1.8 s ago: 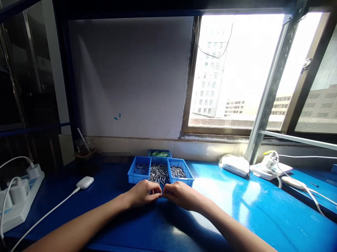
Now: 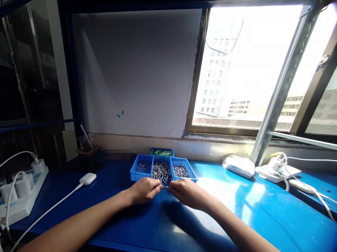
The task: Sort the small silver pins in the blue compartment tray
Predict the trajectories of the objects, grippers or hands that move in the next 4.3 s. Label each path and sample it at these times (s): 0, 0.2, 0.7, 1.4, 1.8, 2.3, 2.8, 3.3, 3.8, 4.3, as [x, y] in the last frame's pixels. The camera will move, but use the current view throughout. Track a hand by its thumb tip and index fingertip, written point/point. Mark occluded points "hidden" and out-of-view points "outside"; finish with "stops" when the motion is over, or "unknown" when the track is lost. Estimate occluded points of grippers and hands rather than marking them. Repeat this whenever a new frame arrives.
left hand: [162, 186]/[159, 193] [165, 189]/[164, 190] [160, 187]/[160, 191] [159, 193]/[160, 190] [159, 194]/[160, 192] [158, 193]/[159, 190] [158, 191]/[158, 190] [158, 191]/[154, 193] [160, 198]/[159, 200] [161, 197]/[166, 197]
right hand: [170, 189]/[173, 196] [166, 193]/[170, 202] [174, 186]/[169, 186] [176, 176]/[170, 163] [171, 194]/[166, 194] [177, 188]/[176, 192] [173, 193]/[184, 203] [168, 195]/[174, 201] [169, 197]/[168, 198] [168, 196]/[169, 200]

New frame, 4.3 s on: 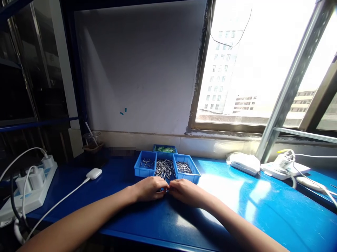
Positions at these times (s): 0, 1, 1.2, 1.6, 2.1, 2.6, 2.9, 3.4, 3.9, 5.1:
left hand: [164, 193]/[169, 192] [164, 189]/[163, 191] [164, 188]/[162, 191] [164, 189]/[163, 191] [164, 189]/[163, 191] [165, 189]/[164, 191] [164, 186]/[163, 189] [164, 184]/[164, 187] [167, 187]/[169, 186] [165, 188]/[160, 190]
right hand: [171, 192]/[172, 196] [170, 186]/[173, 194] [170, 186]/[173, 193] [170, 186]/[173, 194] [171, 186]/[174, 194] [171, 185]/[174, 193] [172, 185]/[175, 193] [172, 187]/[176, 195] [170, 187]/[174, 196] [171, 183]/[172, 190]

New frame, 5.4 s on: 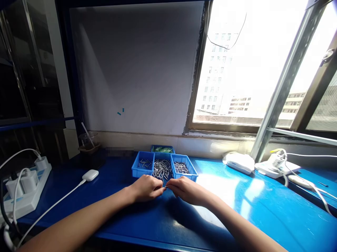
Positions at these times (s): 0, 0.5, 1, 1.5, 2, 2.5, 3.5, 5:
left hand: [164, 189]/[158, 193] [162, 188]/[156, 191] [161, 183]/[159, 187] [162, 183]/[161, 186] [161, 186]/[161, 188] [165, 186]/[167, 185] [162, 185]/[161, 186] [165, 185]/[165, 186]
right hand: [169, 186]/[168, 193] [168, 186]/[171, 193] [172, 189]/[174, 196] [171, 183]/[175, 192] [169, 183]/[172, 191] [166, 187]/[170, 194] stops

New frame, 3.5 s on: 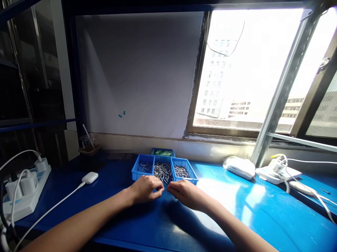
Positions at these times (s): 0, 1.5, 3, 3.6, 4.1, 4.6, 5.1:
left hand: [162, 188]/[162, 190] [165, 188]/[165, 189] [161, 188]/[160, 190] [160, 186]/[165, 181] [158, 192]/[159, 191] [160, 192]/[159, 189] [161, 190]/[159, 192]
right hand: [169, 187]/[171, 196] [169, 190]/[171, 198] [171, 184]/[166, 183] [170, 183]/[167, 164] [168, 195]/[161, 194] [170, 193]/[163, 197] [170, 189]/[170, 195]

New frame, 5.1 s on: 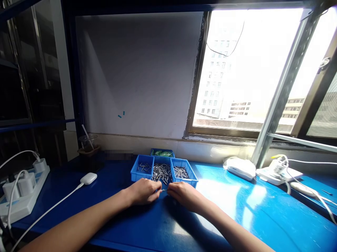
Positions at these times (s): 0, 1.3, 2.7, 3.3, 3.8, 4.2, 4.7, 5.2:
left hand: [160, 192]/[158, 194] [159, 193]/[159, 196] [162, 190]/[161, 194] [164, 189]/[167, 188] [161, 195]/[164, 193] [162, 192]/[161, 193] stops

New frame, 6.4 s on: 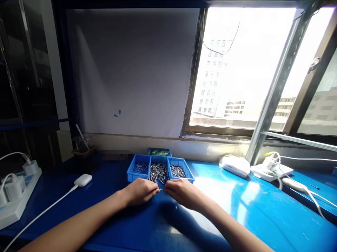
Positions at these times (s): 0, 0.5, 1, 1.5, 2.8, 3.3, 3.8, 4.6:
right hand: [166, 189]/[168, 194] [164, 191]/[165, 196] [165, 195]/[166, 202] [164, 190]/[168, 198] [165, 190]/[170, 198] [170, 193]/[160, 187] [174, 178]/[165, 166] [163, 197]/[160, 192]

